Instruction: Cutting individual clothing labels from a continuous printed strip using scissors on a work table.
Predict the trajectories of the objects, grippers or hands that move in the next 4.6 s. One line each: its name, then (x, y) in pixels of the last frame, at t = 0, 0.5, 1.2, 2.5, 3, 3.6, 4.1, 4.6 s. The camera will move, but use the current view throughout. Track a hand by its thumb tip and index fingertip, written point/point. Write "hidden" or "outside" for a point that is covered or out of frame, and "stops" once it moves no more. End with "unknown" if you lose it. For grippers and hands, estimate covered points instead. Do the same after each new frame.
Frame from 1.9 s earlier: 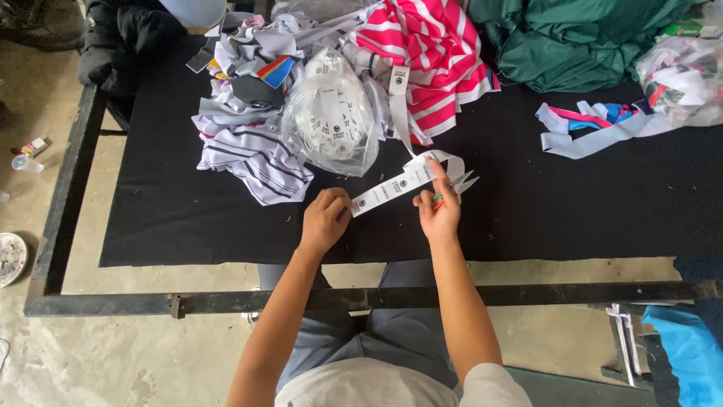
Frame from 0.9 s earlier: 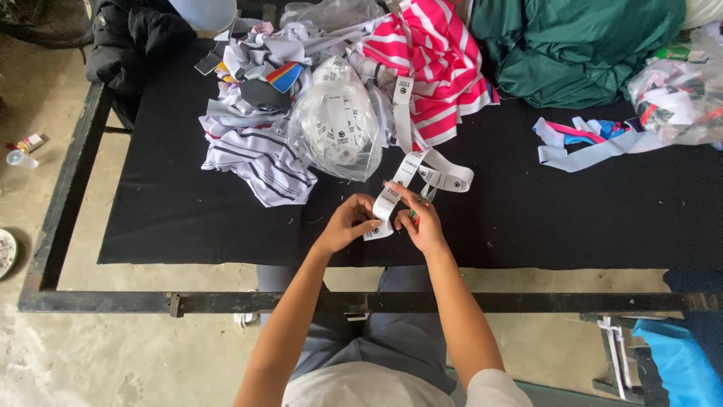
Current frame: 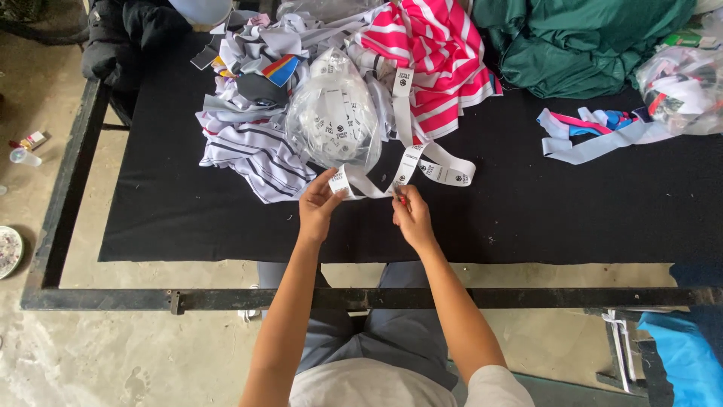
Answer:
red and green thread snips: (400, 197) (388, 197) (386, 204) stops
left hand: (345, 192)/(334, 168) (360, 203)/(356, 187) (373, 216)/(373, 195) stops
right hand: (394, 201)/(393, 194) (386, 198)/(392, 200) (385, 206)/(391, 209) (385, 207)/(392, 212) stops

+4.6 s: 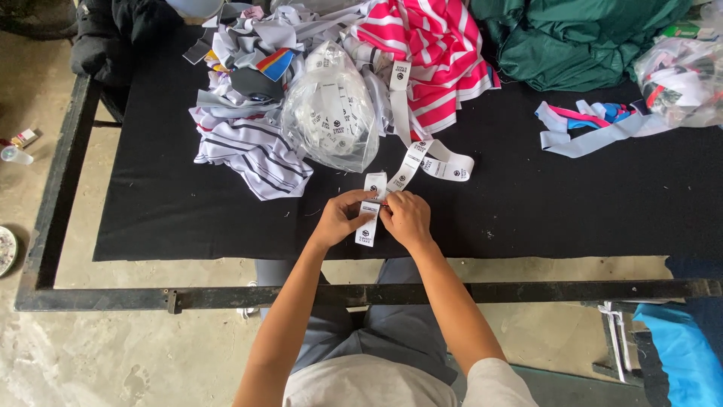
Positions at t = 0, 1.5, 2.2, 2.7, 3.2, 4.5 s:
white printed label strip: (404, 173) (430, 200) (424, 197) (417, 197) (396, 171) (394, 179)
red and green thread snips: (382, 203) (522, 202) (511, 196) (501, 192) hidden (417, 189)
single white clothing label: (366, 225) (329, 232) (325, 159) (326, 109) hidden hidden
left hand: (373, 217)/(375, 195) (330, 218)/(328, 216) (331, 162)/(325, 148) (338, 101)/(342, 97) (392, 179)/(388, 172) (391, 206)/(395, 202)
right hand: (384, 206)/(392, 213) (509, 187)/(517, 180) (499, 183)/(501, 177) (486, 181)/(486, 173) (389, 198)/(388, 193) (407, 190)/(404, 171)

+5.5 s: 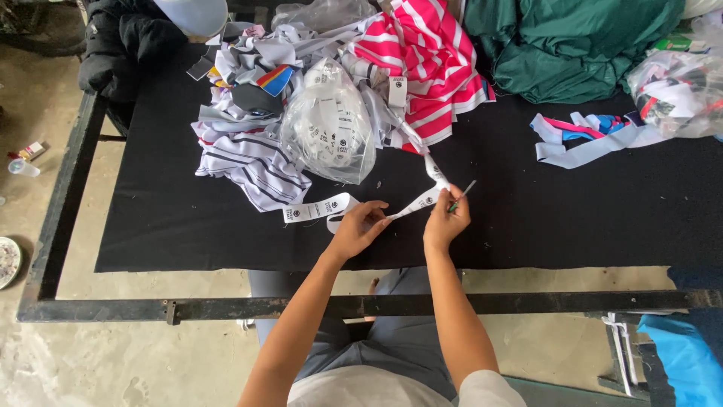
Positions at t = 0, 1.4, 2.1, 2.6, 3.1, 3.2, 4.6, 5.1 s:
white printed label strip: (416, 205) (379, 196) (373, 197) (365, 191) (385, 195) (379, 190) (400, 180) (397, 183)
red and green thread snips: (459, 198) (410, 202) (413, 200) (413, 199) (436, 194) (420, 197) (479, 205) (449, 192)
left hand: (389, 221)/(387, 207) (371, 209)/(368, 184) (374, 212)/(366, 190) (361, 200)/(354, 181) (380, 221)/(375, 188) (376, 215)/(367, 182) (255, 193)/(252, 186) (313, 183)/(333, 189)
right hand: (446, 191)/(448, 186) (402, 194)/(389, 202) (407, 190)/(395, 197) (405, 190)/(386, 187) (429, 184)/(413, 172) (414, 189)/(394, 180) (487, 193)/(476, 180) (439, 181)/(434, 179)

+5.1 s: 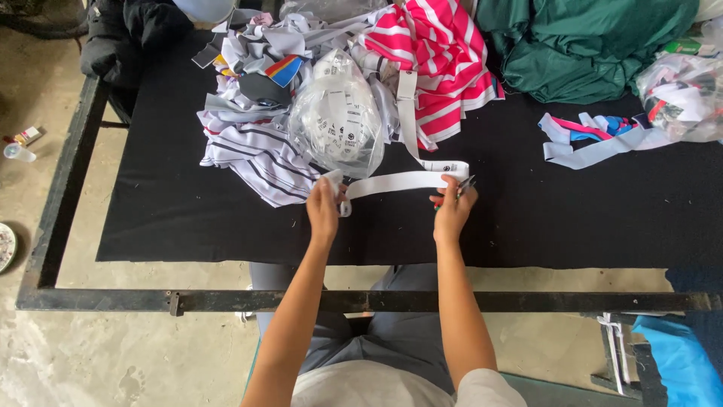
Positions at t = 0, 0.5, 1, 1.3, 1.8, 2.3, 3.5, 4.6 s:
white printed label strip: (407, 180) (412, 187) (416, 186) (406, 190) (385, 191) (410, 184) (382, 208) (385, 190)
red and green thread snips: (459, 190) (388, 231) hidden hidden hidden hidden (412, 206) (401, 213)
left hand: (323, 177)/(342, 183) (352, 196)/(365, 182) (359, 205)/(368, 187) (347, 209)/(351, 186) (227, 214)/(238, 198) (382, 213)/(389, 191) (319, 180)/(324, 193) (384, 222)/(385, 194)
right hand: (450, 179)/(444, 177) (379, 221)/(377, 226) (391, 210)/(389, 182) (435, 192)/(446, 171) (470, 184)/(490, 167) (397, 208)/(407, 181) (389, 223)/(396, 216) (382, 213)/(384, 206)

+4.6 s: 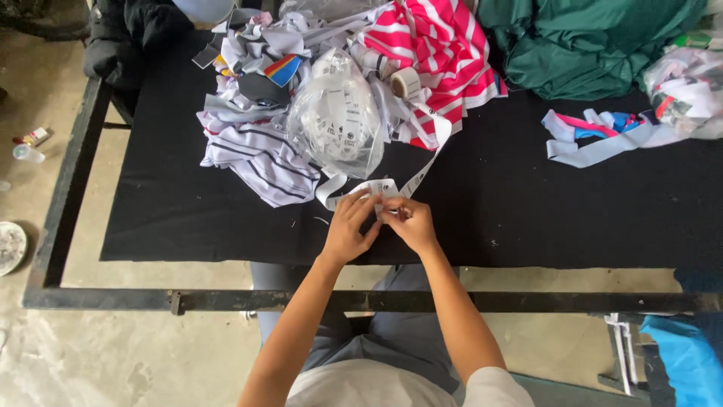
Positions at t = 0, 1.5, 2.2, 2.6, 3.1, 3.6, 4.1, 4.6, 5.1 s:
white printed label strip: (382, 189) (387, 198) (395, 186) (404, 190) (389, 188) (383, 189) (386, 194) (387, 190) (392, 194)
red and green thread snips: (399, 213) hidden (488, 200) (454, 193) (419, 207) (381, 222) (378, 217) (383, 200) (384, 213)
left hand: (381, 221)/(381, 193) (372, 213)/(368, 214) (278, 184)/(274, 182) (333, 193)/(328, 177) (369, 217)/(360, 184) (369, 220)/(360, 188) (359, 211)/(348, 178) (355, 208)/(349, 188) (369, 218)/(366, 194)
right hand: (379, 212)/(382, 205) (390, 203)/(386, 208) (479, 183)/(486, 172) (444, 187)/(464, 175) (369, 220)/(371, 212) (366, 226)/(370, 222) (364, 224)/(367, 208) (387, 204)/(381, 198) (380, 214)/(387, 217)

